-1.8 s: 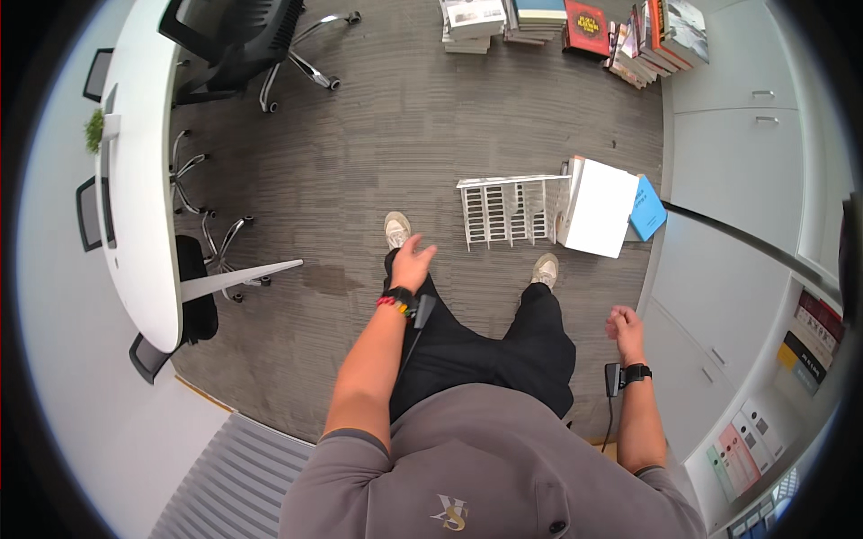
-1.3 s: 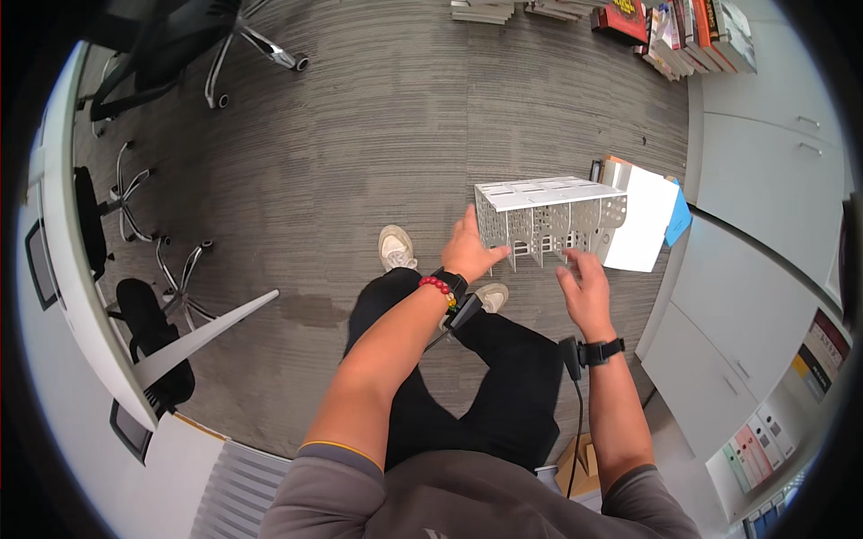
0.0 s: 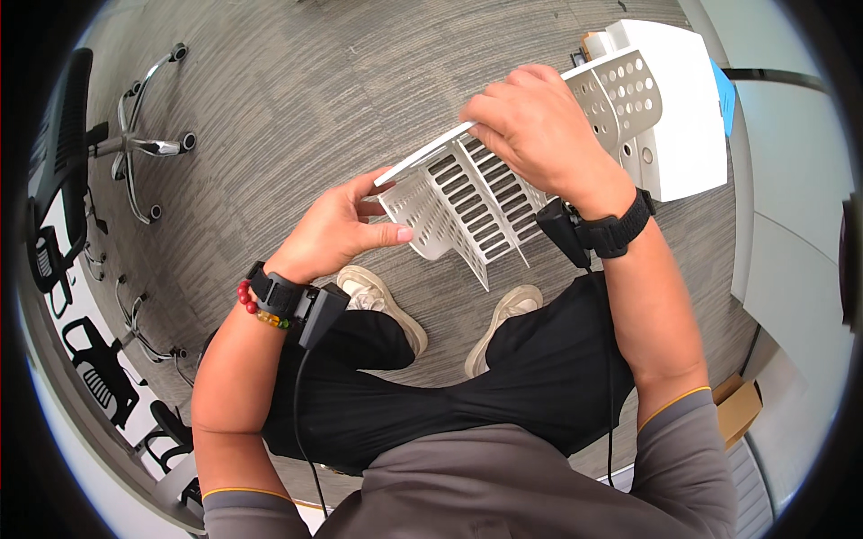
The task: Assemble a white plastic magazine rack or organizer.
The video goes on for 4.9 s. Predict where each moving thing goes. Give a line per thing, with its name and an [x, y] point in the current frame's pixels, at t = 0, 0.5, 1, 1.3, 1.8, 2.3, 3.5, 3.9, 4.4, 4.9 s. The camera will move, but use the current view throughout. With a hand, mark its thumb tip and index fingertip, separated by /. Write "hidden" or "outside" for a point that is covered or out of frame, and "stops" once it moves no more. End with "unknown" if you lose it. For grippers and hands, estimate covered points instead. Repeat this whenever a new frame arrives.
white plastic magazine rack: [512, 175] [515, 185] [517, 186] [525, 179] [521, 179] [518, 175] [560, 156] [563, 153] [557, 157] [568, 155]
left hand: [416, 233]/[402, 177] [411, 241]/[397, 216] [420, 226]/[398, 186] [423, 224]/[397, 175] [437, 218]/[412, 161] [431, 220]/[413, 167] [445, 151]/[446, 134] [441, 141]/[440, 125] [419, 147]/[424, 127] [443, 139]/[446, 119]
right hand: [476, 129]/[483, 122] [483, 135]/[487, 127] [507, 125]/[503, 119] [523, 116]/[516, 105] [502, 121]/[496, 116] [485, 126]/[489, 123] [460, 227]/[499, 208] [495, 202]/[500, 195] [502, 195]/[503, 189] [499, 202]/[502, 200]

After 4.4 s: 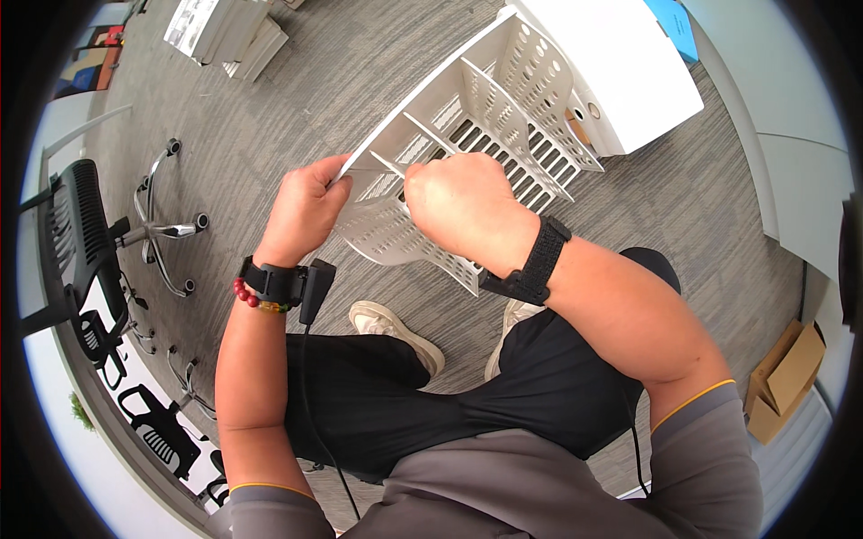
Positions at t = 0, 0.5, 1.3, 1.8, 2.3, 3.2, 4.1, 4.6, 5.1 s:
white plastic magazine rack: [465, 146] [472, 139] [471, 134] [474, 129] [469, 129] [463, 132] [424, 133] [419, 146] [419, 146]
left hand: [348, 181]/[353, 163] [357, 168]/[361, 150] [349, 167]/[354, 148] [345, 166]/[354, 141] [343, 160]/[353, 137] [341, 160]/[347, 137] [317, 174]/[324, 156] [328, 174]/[337, 151] [332, 168]/[342, 145]
right hand: [425, 198]/[429, 193] [427, 206]/[433, 203] [423, 213]/[428, 211] [421, 213]/[426, 213] [442, 188]/[445, 188] [430, 211]/[452, 208] [396, 213]/[418, 191] [434, 195]/[448, 191] [431, 194]/[447, 193]

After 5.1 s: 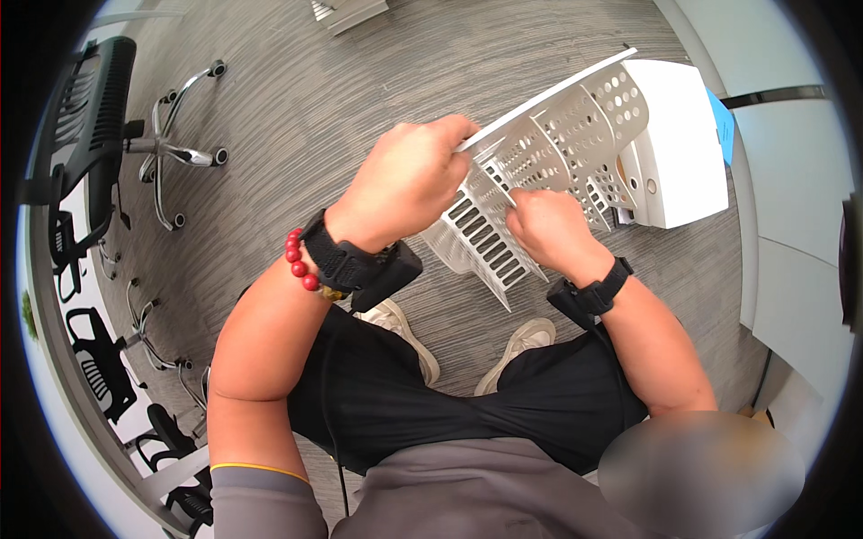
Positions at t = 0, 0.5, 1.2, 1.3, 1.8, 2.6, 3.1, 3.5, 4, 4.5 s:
left hand: [465, 156]/[476, 138] [463, 173]/[479, 149] [441, 177]/[462, 151] [437, 178]/[459, 152] [445, 176]/[466, 149] [473, 165]/[482, 144] [454, 186]/[463, 180] [436, 205]/[451, 192] [453, 208]/[457, 179] [460, 185]/[467, 164]
right hand: [512, 213]/[523, 216] [505, 215]/[514, 216] [442, 273]/[469, 263] [448, 252]/[469, 248] [456, 250]/[467, 249] [465, 242]/[479, 242] [461, 254]/[476, 256] [446, 265]/[463, 262] [422, 286]/[461, 276] [524, 213]/[544, 216]

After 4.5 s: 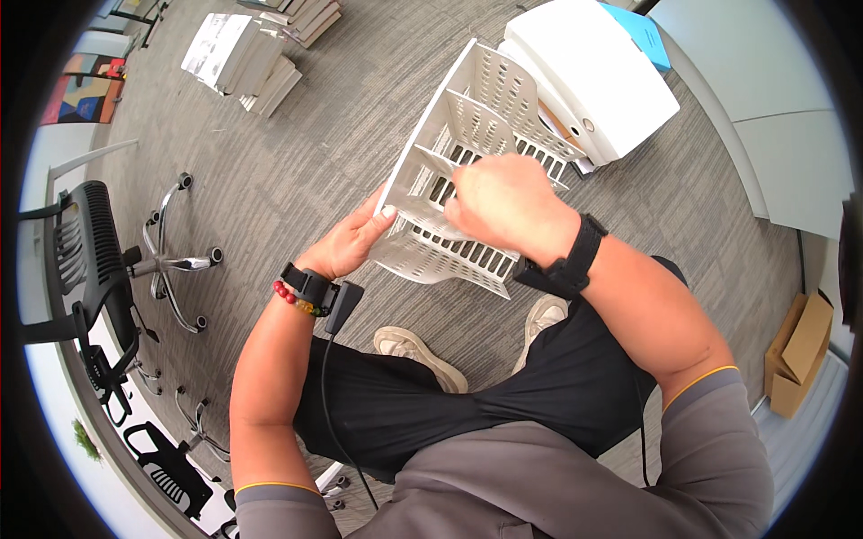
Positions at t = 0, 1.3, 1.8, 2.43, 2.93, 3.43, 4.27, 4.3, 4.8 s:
white plastic magazine rack: [465, 164] [466, 173] [456, 181] [452, 198] [453, 197] [491, 201] [492, 210] stops
left hand: [393, 209]/[401, 186] [391, 194]/[377, 183] [360, 246]/[370, 238] [364, 196]/[353, 200] [338, 177]/[363, 182] [391, 193]/[413, 201] [404, 188]/[424, 191] stops
right hand: [455, 208]/[479, 202] [515, 153]/[528, 152] [481, 123]/[489, 126] [483, 110]/[487, 78] [426, 130]/[428, 138] [461, 130]/[449, 134] [507, 138]/[485, 146] [505, 141]/[483, 148] [447, 174]/[429, 179]

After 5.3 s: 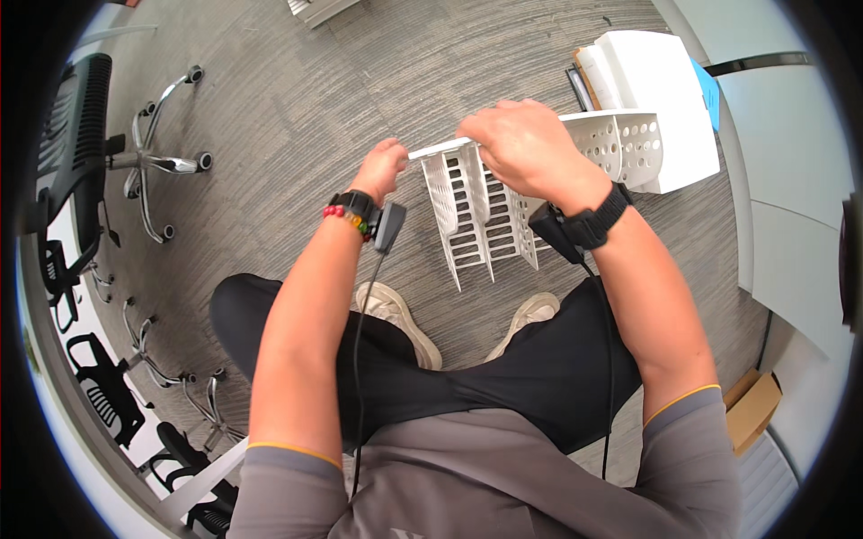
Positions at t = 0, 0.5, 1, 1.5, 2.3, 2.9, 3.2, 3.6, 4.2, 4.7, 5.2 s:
left hand: [408, 150]/[399, 141] [438, 198]/[410, 169] [408, 191]/[404, 181] [401, 193]/[405, 182] [402, 190]/[400, 181] [401, 187]/[401, 179] [403, 194]/[401, 179] [403, 197]/[402, 180] [413, 198]/[397, 167] [437, 166]/[383, 98] [484, 227]/[503, 169]
right hand: [484, 142]/[475, 139] [467, 136]/[466, 134] [462, 133]/[464, 136] [459, 124]/[457, 128] [459, 129]/[458, 130] [463, 130]/[463, 132] [463, 130]/[463, 132] [467, 121]/[474, 123] [476, 112]/[489, 114] [508, 120]/[504, 114] [574, 110]/[558, 100]

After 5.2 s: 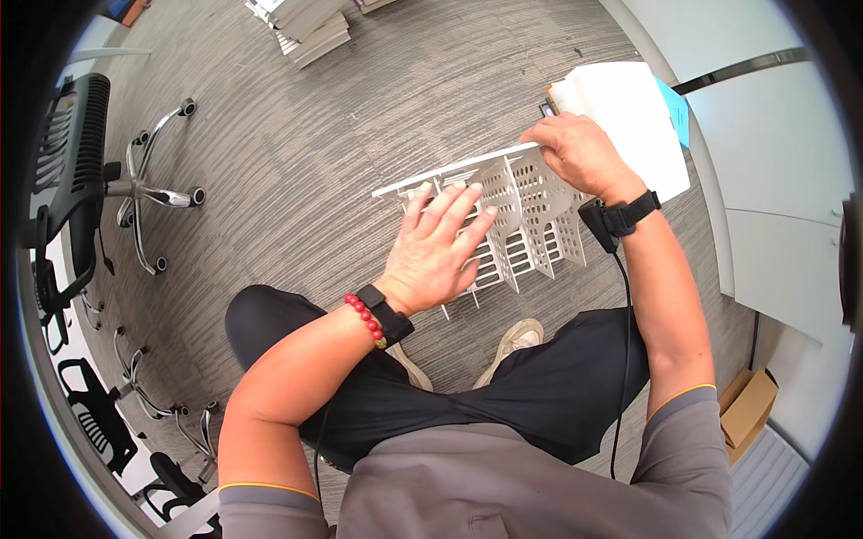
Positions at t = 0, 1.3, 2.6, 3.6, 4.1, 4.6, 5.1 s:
white plastic magazine rack: [496, 222] [492, 195] [490, 198] stops
left hand: [468, 260]/[483, 207] [480, 272]/[485, 209] [471, 275]/[465, 206] [462, 277]/[458, 208] [461, 278]/[460, 207] [457, 273]/[460, 205] [455, 280]/[455, 207]
right hand: [547, 148]/[532, 139] [629, 86]/[612, 82] [627, 91]/[610, 90] [619, 91]/[607, 90] [621, 93]/[609, 92] [614, 91]/[603, 91] [609, 87]/[607, 88]

